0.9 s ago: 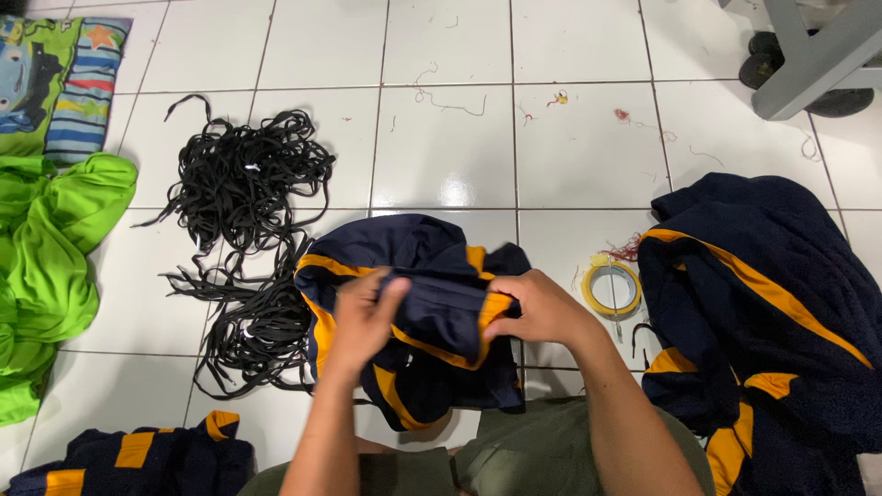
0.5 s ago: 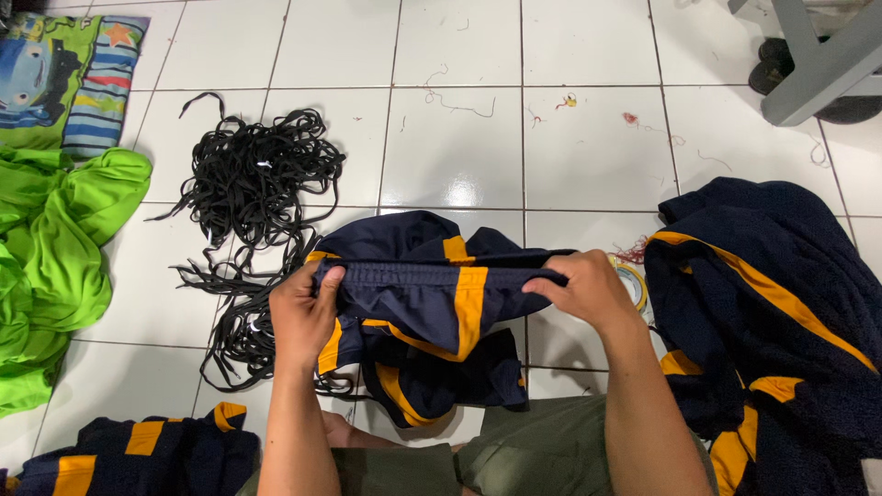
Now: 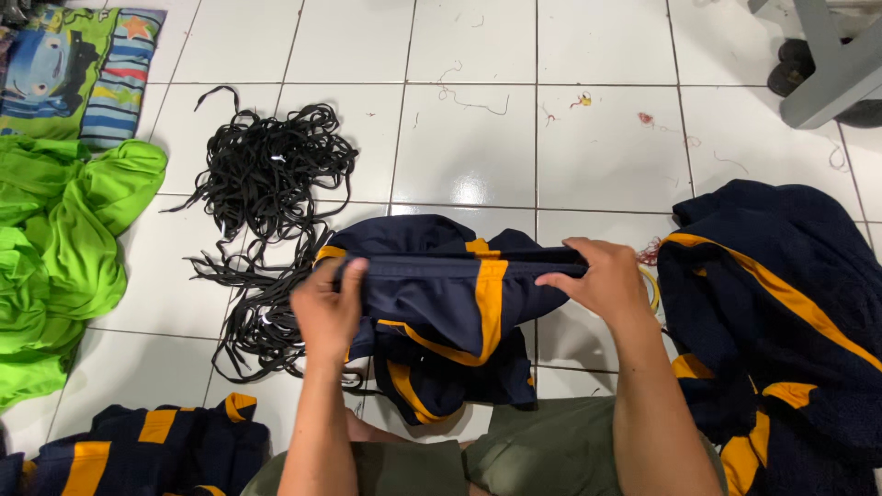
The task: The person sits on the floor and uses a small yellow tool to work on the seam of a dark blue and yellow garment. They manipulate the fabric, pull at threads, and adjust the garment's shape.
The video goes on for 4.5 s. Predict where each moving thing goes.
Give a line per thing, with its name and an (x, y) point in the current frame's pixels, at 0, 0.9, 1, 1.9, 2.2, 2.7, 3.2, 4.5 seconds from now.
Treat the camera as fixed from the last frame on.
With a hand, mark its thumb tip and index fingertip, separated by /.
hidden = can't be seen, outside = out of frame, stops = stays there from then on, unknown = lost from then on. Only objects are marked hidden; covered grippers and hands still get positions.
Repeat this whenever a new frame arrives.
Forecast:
navy pants with yellow stripes: (434, 303) (512, 313) (506, 303) (487, 295) (458, 290) (478, 255) (520, 248) (764, 303)
left hand: (362, 257)/(360, 264) (453, 331)/(457, 284) (413, 319)/(428, 305) (432, 294)/(431, 279) (428, 293)/(411, 255) (477, 297)/(451, 257) (518, 287)/(481, 235) (736, 293)/(736, 263)
right hand: (543, 278)/(565, 241) (686, 227)/(693, 250) (695, 223)/(711, 201) (549, 282)/(563, 238) (456, 360)/(475, 283) (484, 307)/(503, 240) (534, 303)/(568, 203) (749, 364)/(790, 296)

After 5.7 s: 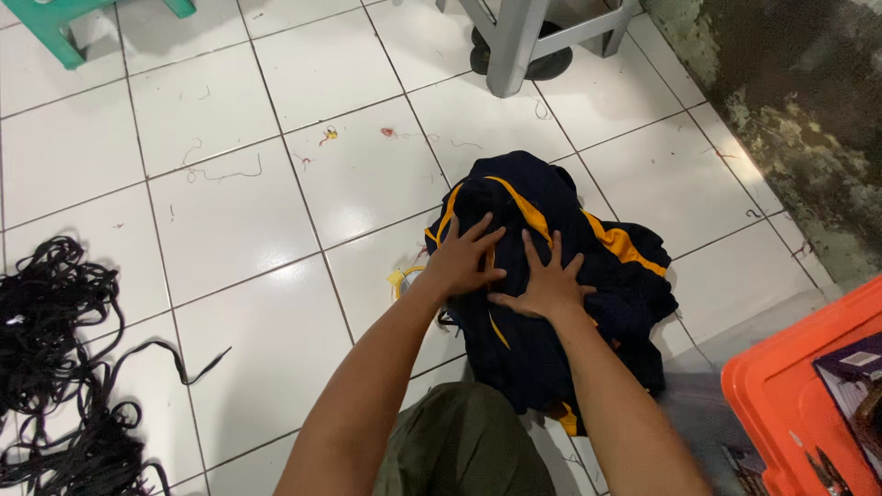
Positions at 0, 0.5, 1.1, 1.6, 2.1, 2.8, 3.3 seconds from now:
left hand: (505, 274)/(502, 227) (345, 362)/(342, 331) (294, 423)/(295, 389) (299, 405)/(297, 378) (296, 401)/(297, 375) (291, 413)/(287, 386) (264, 415)/(257, 392)
right hand: (495, 301)/(527, 232) (487, 301)/(531, 233) (476, 297)/(530, 237) (473, 292)/(526, 231) (465, 292)/(520, 232) (419, 287)/(418, 278) (395, 280)/(402, 279)

